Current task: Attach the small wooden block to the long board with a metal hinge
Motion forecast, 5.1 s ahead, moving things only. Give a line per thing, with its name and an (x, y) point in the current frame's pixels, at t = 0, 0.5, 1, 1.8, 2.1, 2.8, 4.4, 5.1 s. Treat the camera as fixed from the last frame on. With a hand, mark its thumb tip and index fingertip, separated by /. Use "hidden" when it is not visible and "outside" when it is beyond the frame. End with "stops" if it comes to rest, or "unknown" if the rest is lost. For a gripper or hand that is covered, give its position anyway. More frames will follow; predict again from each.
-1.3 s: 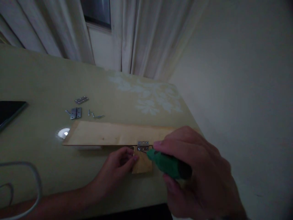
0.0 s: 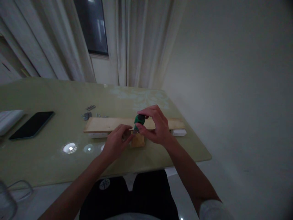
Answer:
green-handled screwdriver: (139, 121) (141, 126) (142, 128) (141, 130) (144, 133) (146, 129) (135, 130) (142, 128)
right hand: (138, 125)/(138, 115) (137, 129)/(136, 123) (137, 126)/(140, 124) (140, 132)/(140, 129) (143, 137)/(142, 131) (145, 131)/(147, 126) (145, 139)/(134, 129) (145, 132)/(139, 122)

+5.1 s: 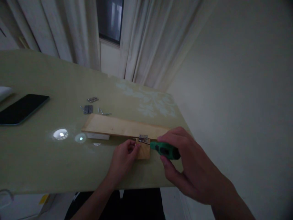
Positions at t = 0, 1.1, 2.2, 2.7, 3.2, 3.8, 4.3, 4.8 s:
green-handled screwdriver: (162, 149) (163, 146) (159, 148) (169, 142) (169, 151) (173, 137) (164, 127) (160, 124)
left hand: (141, 143)/(139, 147) (138, 144)/(142, 140) (140, 141)/(142, 143) (139, 142)/(142, 142) (108, 108)/(107, 108) (118, 110)/(117, 110) (138, 138)/(141, 130) (139, 138)/(140, 130)
right hand: (164, 154)/(159, 140) (165, 152)/(161, 138) (163, 154)/(158, 147) (175, 144)/(175, 139) (181, 155)/(183, 153) (181, 140)/(185, 131) (169, 126)/(171, 113) (164, 124)/(164, 109)

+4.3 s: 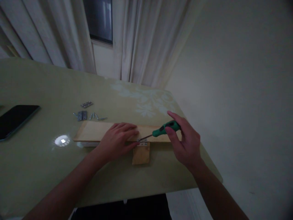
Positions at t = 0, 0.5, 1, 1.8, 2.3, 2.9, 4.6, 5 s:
green-handled screwdriver: (162, 130) (157, 127) (160, 125) (149, 123) (152, 118) (148, 122) (150, 118) (151, 117)
left hand: (137, 141)/(139, 133) (138, 142)/(139, 133) (137, 142)/(139, 133) (137, 143)/(138, 135) (136, 142)/(138, 135) (136, 142)/(138, 135) (139, 137)/(142, 137) (142, 138)/(142, 139)
right hand: (167, 129)/(168, 113) (161, 126)/(160, 110) (163, 123)/(163, 107) (153, 129)/(143, 122) (147, 117)/(150, 117) (147, 122)/(141, 119) (147, 121)/(142, 103) (149, 118)/(144, 103)

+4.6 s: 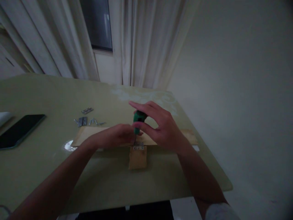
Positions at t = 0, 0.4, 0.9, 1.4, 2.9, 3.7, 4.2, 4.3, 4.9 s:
green-handled screwdriver: (138, 121) (139, 120) (141, 119) (140, 118) (144, 123) (145, 119) (141, 118) stops
left hand: (135, 141)/(138, 141) (138, 142)/(138, 142) (138, 140)/(140, 140) (139, 138)/(139, 140) (134, 135)/(140, 135) (140, 138)/(140, 139) (142, 141)/(142, 138) stops
right hand: (136, 125)/(129, 106) (137, 121)/(130, 107) (131, 124)/(131, 109) (133, 125)/(132, 104) (139, 121)/(133, 108) (135, 123)/(136, 100) stops

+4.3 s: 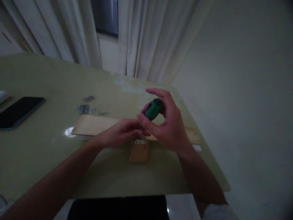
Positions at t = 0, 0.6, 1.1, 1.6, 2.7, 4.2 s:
green-handled screwdriver: (152, 111) (151, 109) (169, 103) (154, 127) (172, 116) (164, 123)
left hand: (146, 134)/(148, 134) (146, 136)/(145, 132) (138, 135)/(139, 138) (140, 136)/(138, 136) (97, 104)/(96, 107) (146, 144)/(148, 131)
right hand: (141, 117)/(147, 91) (142, 117)/(147, 92) (161, 106)/(168, 84) (150, 133)/(150, 126) (167, 105)/(169, 115) (157, 130)/(160, 123)

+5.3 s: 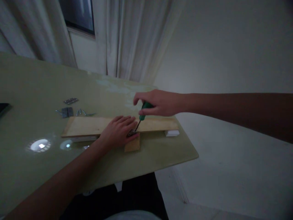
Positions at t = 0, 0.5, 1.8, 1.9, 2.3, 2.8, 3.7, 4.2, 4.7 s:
green-handled screwdriver: (144, 112) (146, 114) (147, 112) (149, 113) (156, 123) (153, 127) (148, 135) (154, 139) (155, 132)
left hand: (138, 135)/(138, 126) (138, 135)/(139, 125) (136, 133)/(137, 127) (135, 132)/(137, 127) (134, 132)/(138, 128) (133, 133)/(138, 128) (134, 133)/(138, 128) (131, 132)/(128, 138) (135, 134)/(133, 138)
right hand: (138, 110)/(140, 109) (140, 107)/(141, 108) (143, 105)/(144, 103) (148, 108)/(147, 104) (157, 120)/(157, 120) (155, 123)/(155, 123) (155, 141)/(153, 138) (155, 141)/(153, 137) (145, 132)/(158, 130)

